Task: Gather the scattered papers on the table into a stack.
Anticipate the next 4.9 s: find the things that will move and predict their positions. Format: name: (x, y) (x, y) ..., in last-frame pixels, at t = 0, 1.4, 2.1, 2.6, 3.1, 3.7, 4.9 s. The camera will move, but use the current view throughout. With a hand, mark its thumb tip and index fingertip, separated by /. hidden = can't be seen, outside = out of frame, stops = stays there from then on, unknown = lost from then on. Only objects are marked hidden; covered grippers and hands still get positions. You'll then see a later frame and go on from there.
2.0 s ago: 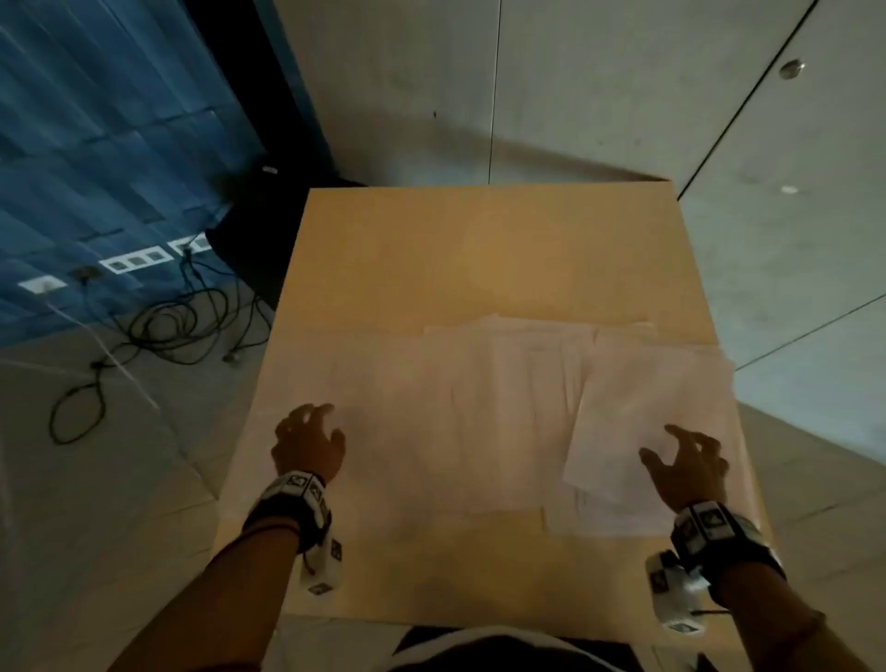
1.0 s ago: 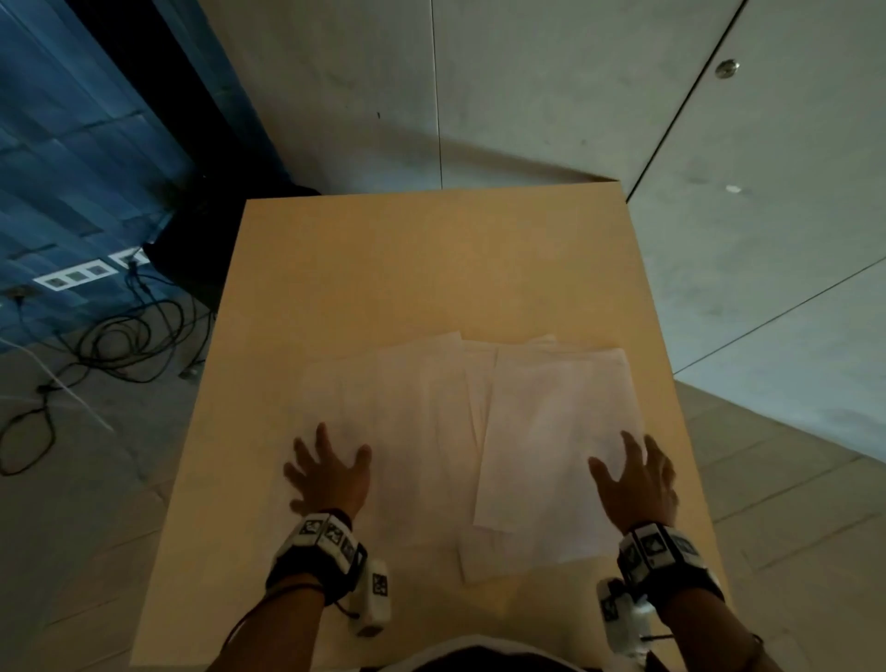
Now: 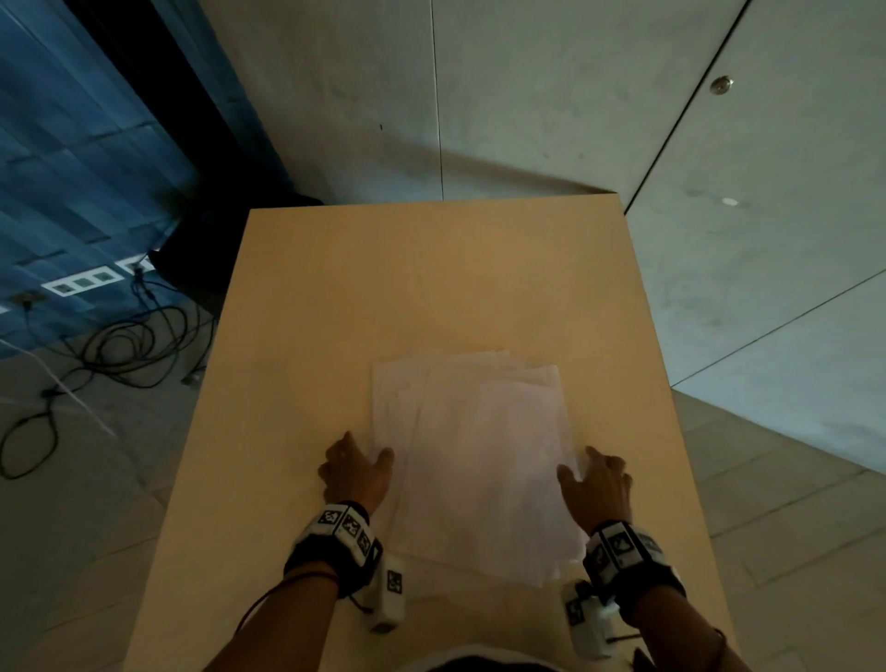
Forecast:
left hand: (389, 447)/(344, 435) (410, 425)/(388, 413) (415, 454)/(381, 446) (415, 502)/(379, 490) (411, 467)/(384, 456) (423, 421)/(415, 425) (411, 447)/(398, 445)
right hand: (563, 469)/(587, 455) (527, 430)/(540, 438) (530, 461)/(551, 462) (532, 494)/(549, 512) (533, 462)/(555, 463) (521, 428)/(529, 448) (536, 440)/(561, 436)

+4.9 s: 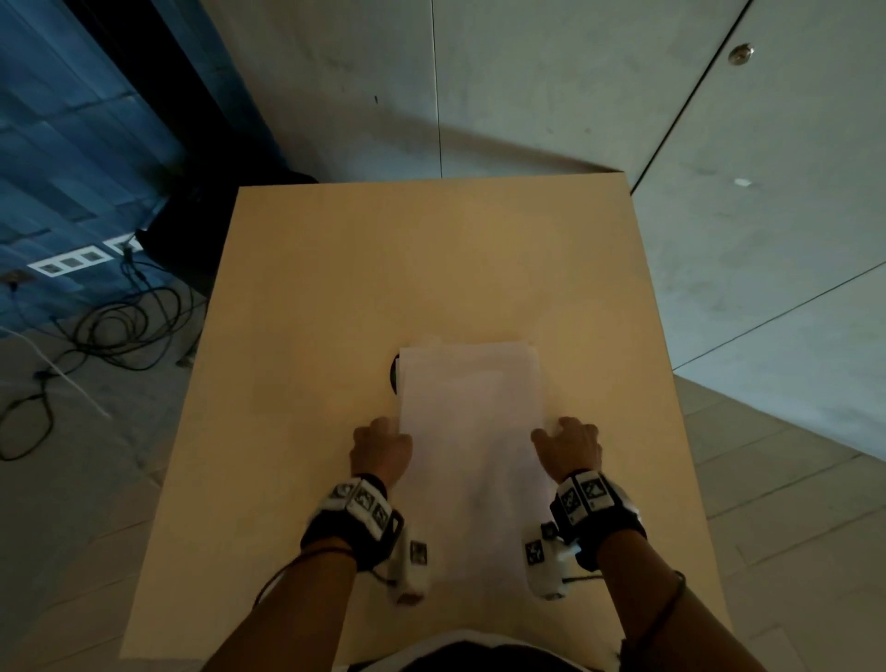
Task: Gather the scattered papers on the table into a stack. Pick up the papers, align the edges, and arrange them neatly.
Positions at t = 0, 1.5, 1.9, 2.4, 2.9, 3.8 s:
stack of white paper sheets: (471, 457) (477, 469) (471, 465) (491, 388) (476, 392) (474, 400)
left hand: (407, 437)/(394, 434) (431, 476)/(413, 459) (421, 455)/(377, 425) (408, 397)/(406, 376) (397, 402)/(387, 368) (397, 404)/(379, 366)
right hand: (535, 430)/(560, 425) (519, 475)/(519, 461) (514, 484)/(510, 451) (552, 422)/(556, 392) (553, 403)/(554, 382) (545, 406)/(558, 375)

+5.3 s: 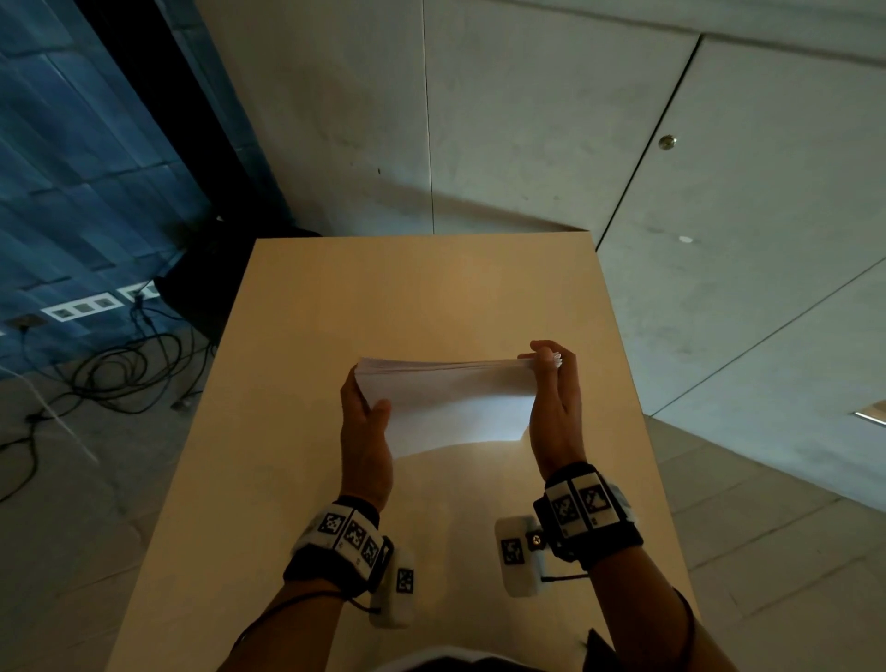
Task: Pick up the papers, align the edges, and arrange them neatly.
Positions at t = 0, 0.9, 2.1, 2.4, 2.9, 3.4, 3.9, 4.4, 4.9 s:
stack of white paper sheets: (457, 407) (490, 405) (463, 398) (458, 398) (460, 404) (463, 407) (468, 401) (468, 399) (447, 427)
left hand: (384, 403)/(364, 364) (457, 368)/(458, 353) (373, 403)/(374, 389) (365, 391)/(371, 383) (359, 386)/(353, 377) (389, 416)/(376, 393) (417, 363)/(424, 347) (374, 362)/(346, 324) (375, 368)/(372, 356)
right hand: (549, 352)/(530, 346) (496, 360)/(491, 355) (534, 395)/(534, 384) (556, 383)/(526, 382) (559, 376)/(532, 384) (555, 375)/(541, 377) (463, 390)/(460, 341) (518, 370)/(511, 365) (496, 385)/(493, 375)

